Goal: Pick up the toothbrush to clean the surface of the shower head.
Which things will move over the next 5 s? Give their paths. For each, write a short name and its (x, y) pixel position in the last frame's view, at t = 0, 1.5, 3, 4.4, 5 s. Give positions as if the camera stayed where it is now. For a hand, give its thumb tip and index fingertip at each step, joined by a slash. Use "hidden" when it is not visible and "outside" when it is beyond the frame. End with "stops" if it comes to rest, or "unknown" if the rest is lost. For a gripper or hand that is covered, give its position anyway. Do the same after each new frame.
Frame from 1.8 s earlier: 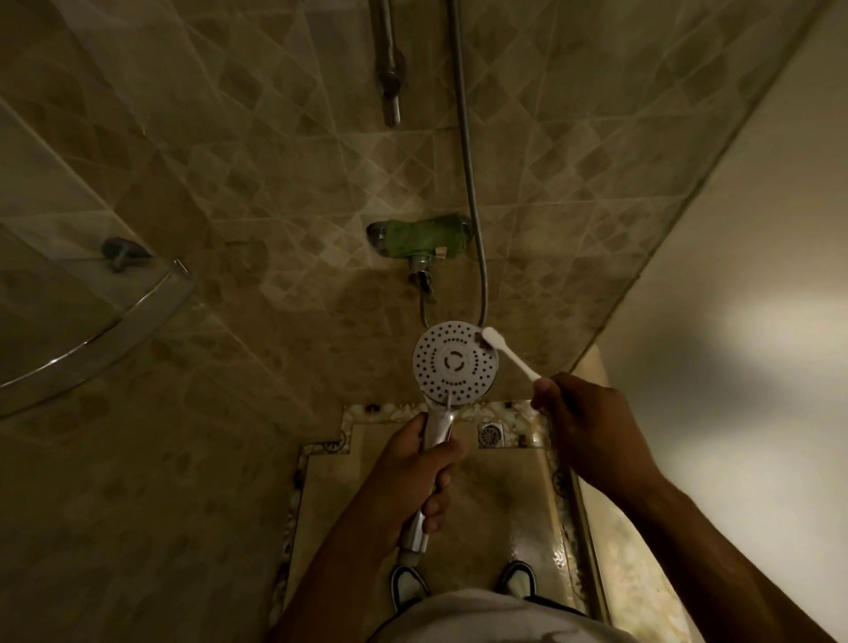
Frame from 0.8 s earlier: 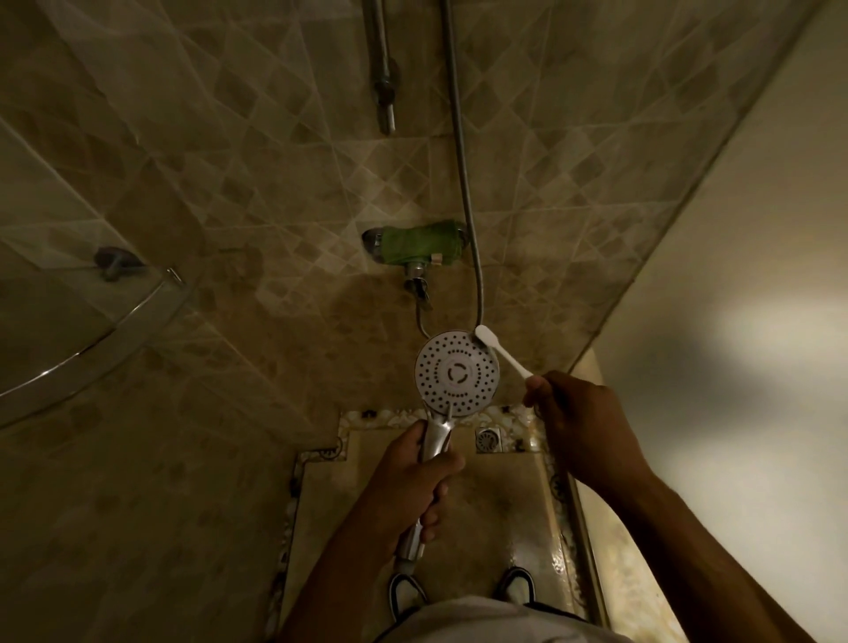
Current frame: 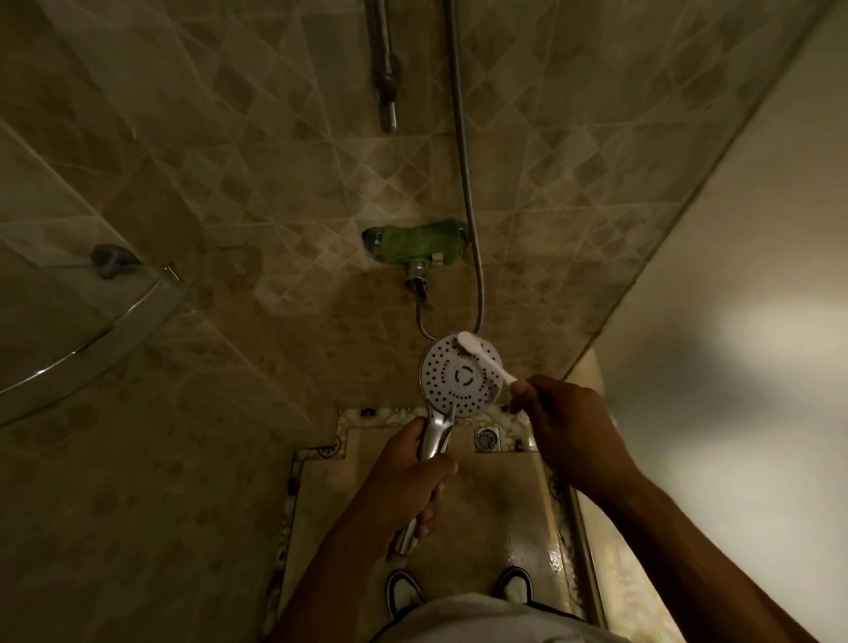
white toothbrush: (501, 371) (487, 369) (467, 423) (469, 425) (473, 400)
right hand: (517, 378)/(511, 408) (499, 383)/(498, 408) (487, 427)/(489, 444) (488, 430)/(488, 446) (489, 406)/(488, 424)

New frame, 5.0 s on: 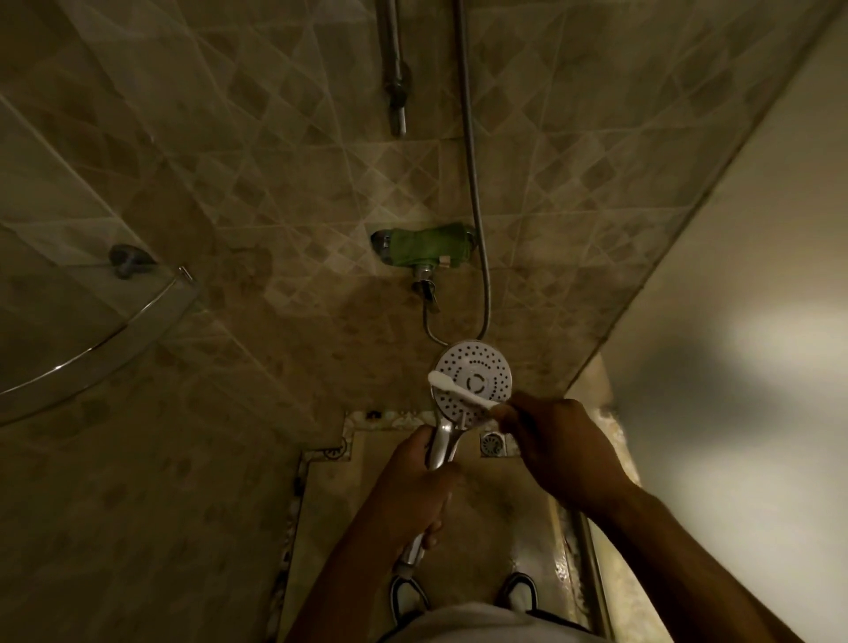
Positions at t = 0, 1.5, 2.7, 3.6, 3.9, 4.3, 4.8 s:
chrome handheld shower head: (466, 404) (453, 395) (433, 377) (464, 379) (454, 370) (451, 375) (457, 382)
white toothbrush: (478, 400) (502, 377) (482, 420) (488, 400) (498, 397) (502, 397) (515, 392)
left hand: (456, 466)/(463, 451) (447, 459)/(445, 454) (440, 445)/(443, 436) (452, 448)/(456, 437) (452, 447)/(453, 441) (447, 442)/(450, 440) (453, 451)/(453, 452)
right hand: (494, 407)/(493, 425) (515, 387)/(510, 421) (505, 421)/(505, 454) (503, 405)/(508, 433) (514, 399)/(520, 430) (517, 400)/(521, 432) (535, 395)/(537, 431)

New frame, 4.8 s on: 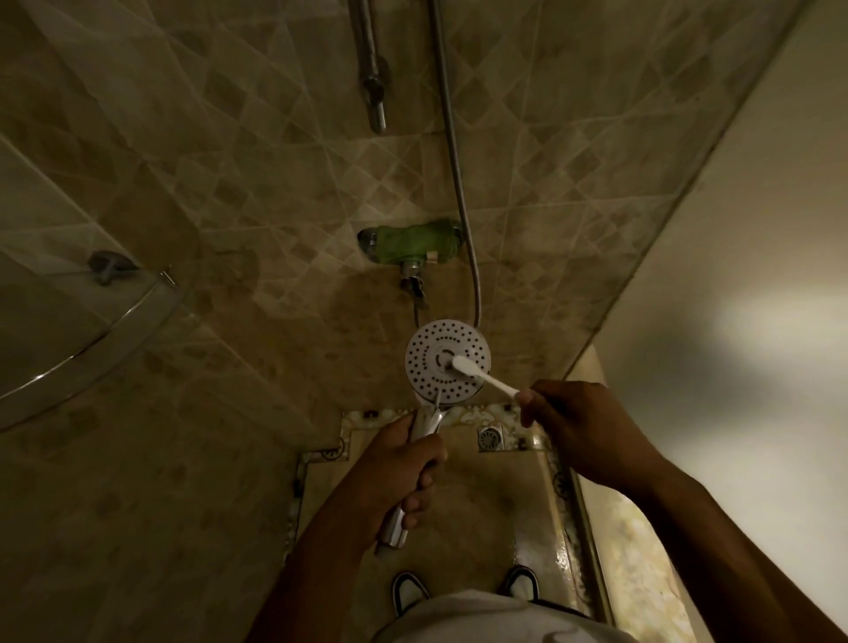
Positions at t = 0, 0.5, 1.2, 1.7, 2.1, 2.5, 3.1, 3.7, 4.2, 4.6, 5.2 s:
white toothbrush: (501, 386) (511, 376) (487, 375) (503, 369) (483, 369) (491, 370) (495, 385) (490, 387) (482, 398) (475, 407) (510, 374)
left hand: (442, 447)/(441, 448) (441, 446)/(438, 443) (440, 448)/(445, 440) (441, 447)/(443, 441) (452, 445)/(457, 436) (447, 446)/(455, 434) (447, 442)/(452, 428) (444, 444)/(445, 439) (439, 445)/(444, 435) (439, 436)/(435, 435) (438, 444)/(439, 441)
right hand: (521, 388)/(524, 424) (527, 383)/(524, 416) (502, 378)/(501, 413) (520, 373)/(518, 412) (504, 368)/(505, 404) (504, 378)/(506, 408) (514, 389)/(517, 420) (511, 387)/(513, 419) (500, 406)/(503, 438) (492, 414)/(493, 444) (529, 385)/(525, 418)

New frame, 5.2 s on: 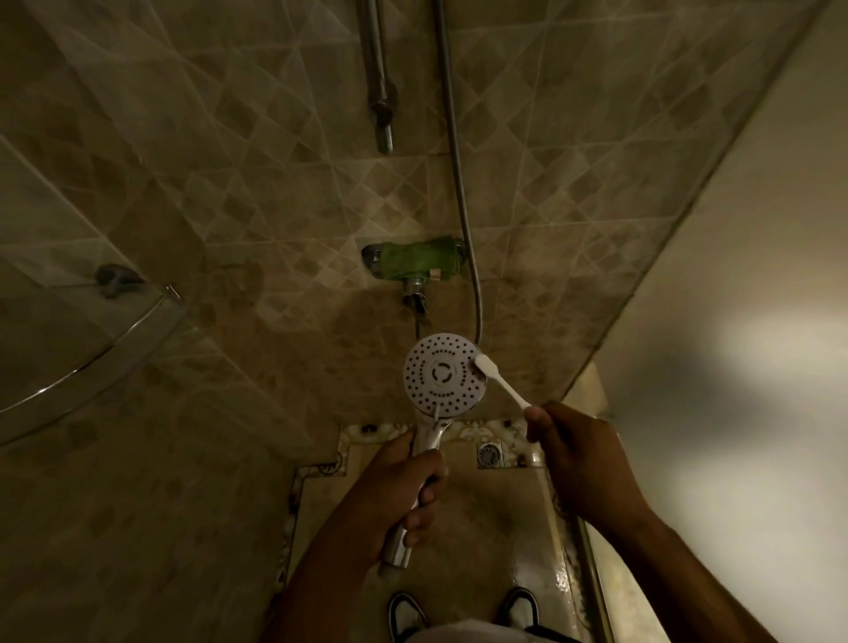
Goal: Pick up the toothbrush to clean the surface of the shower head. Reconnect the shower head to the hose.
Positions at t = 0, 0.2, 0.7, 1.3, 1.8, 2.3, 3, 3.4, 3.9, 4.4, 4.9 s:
chrome handheld shower head: (443, 391) (457, 400) (460, 410) (451, 407) (450, 397) (441, 400) (204, 388) outside outside (11, 336) (158, 43)
white toothbrush: (514, 395) (514, 385) (488, 380) (472, 442) (498, 428) (514, 402) (305, 378) (149, 308) (123, 333) (107, 350) (107, 350)
left hand: (441, 464)/(442, 462) (448, 471)/(456, 455) (447, 473)/(452, 465) (438, 473)/(448, 454) (439, 473)/(445, 459) (434, 473)/(440, 456) (242, 445)/(236, 462) (68, 470)/(55, 489) (27, 459)/(14, 474) (75, 386)/(58, 398) (224, 127)/(206, 138)
right hand: (533, 406)/(528, 440) (528, 391)/(526, 431) (497, 390)/(497, 424) (493, 439)/(490, 451) (518, 430)/(521, 460) (527, 415)/(523, 445) (299, 390)/(297, 396) (132, 321)/(131, 315) (88, 332)/(78, 330) (92, 286)/(88, 256) (269, 58)/(283, 1)

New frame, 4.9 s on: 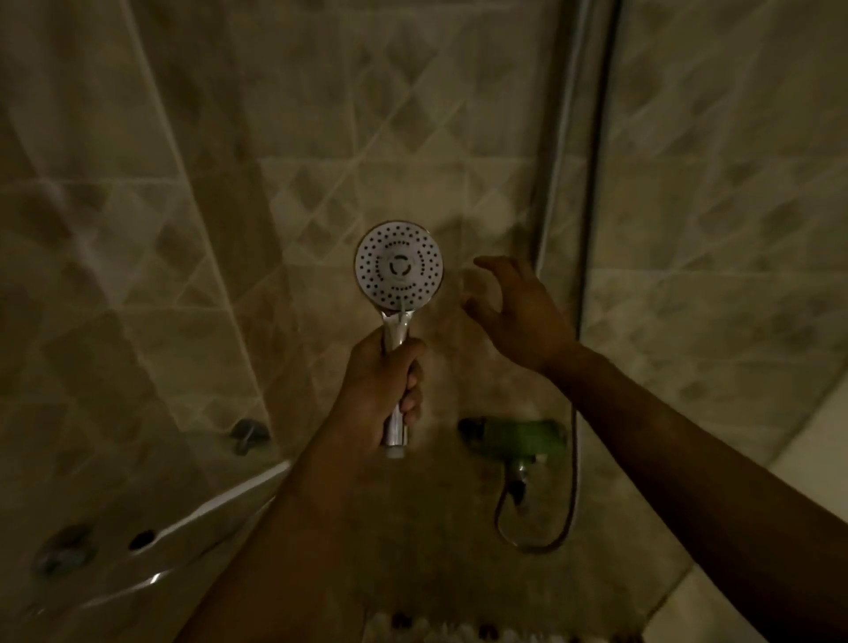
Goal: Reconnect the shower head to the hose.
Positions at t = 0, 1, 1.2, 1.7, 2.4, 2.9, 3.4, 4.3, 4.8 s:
chrome handheld shower head: (399, 282) outside outside outside outside (503, 75) (450, 285) (467, 509) (470, 501)
metal shower hose: (583, 285) (608, 247) (620, 235) (633, 235) (668, 261) (647, 419) outside outside outside
left hand: (426, 341)/(414, 350) outside outside outside outside/(552, 18) (542, 150)/(529, 168) (502, 345)/(487, 373) (516, 553)/(511, 581) (501, 541)/(496, 560)
right hand: (471, 294)/(483, 256) outside/(630, 10) outside outside outside/(667, 19) (606, 215)/(584, 248) (525, 503)/(533, 524) (595, 629)/outside (537, 529)/(524, 542)

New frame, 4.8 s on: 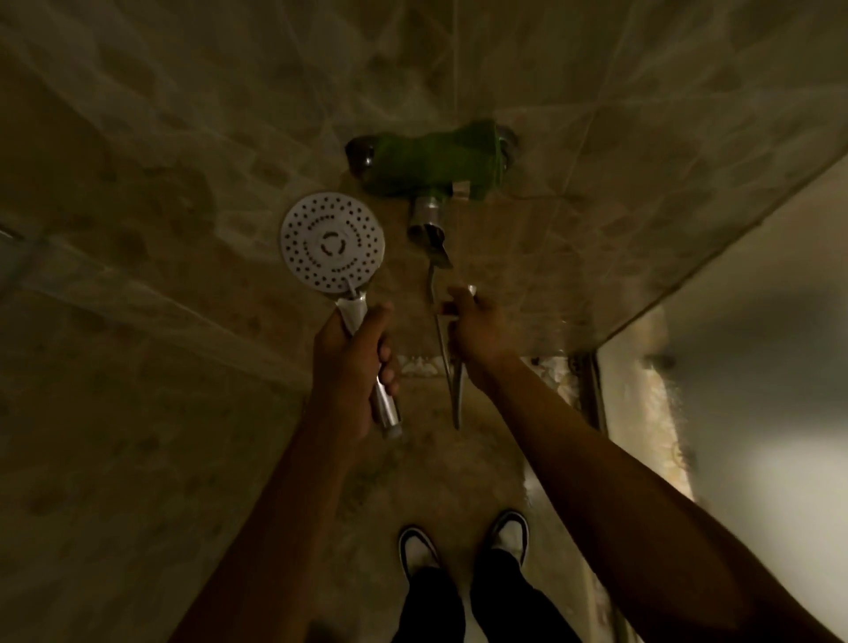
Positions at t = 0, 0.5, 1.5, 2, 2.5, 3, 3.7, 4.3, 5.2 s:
chrome handheld shower head: (337, 260) (344, 280) (488, 348) (546, 353) (543, 355) (494, 348) (391, 354) (363, 351) (231, 381)
metal shower hose: (456, 411) (416, 396) (514, 431) (502, 331) (496, 343) (472, 326) (435, 401) (424, 358) (364, 603)
left hand: (388, 307)/(378, 331) (389, 318)/(380, 334) (490, 383)/(491, 389) (545, 381)/(544, 386) (543, 381)/(541, 384) (493, 378)/(493, 388) (406, 389)/(403, 399) (386, 371)/(389, 390) (293, 383)/(310, 439)
right hand: (459, 284)/(442, 300) (452, 261)/(436, 263) (531, 370)/(522, 389) (562, 381)/(562, 403) (559, 367)/(561, 387) (523, 331)/(515, 359) (435, 267)/(425, 295) (452, 365)/(428, 392) (415, 537)/(417, 549)

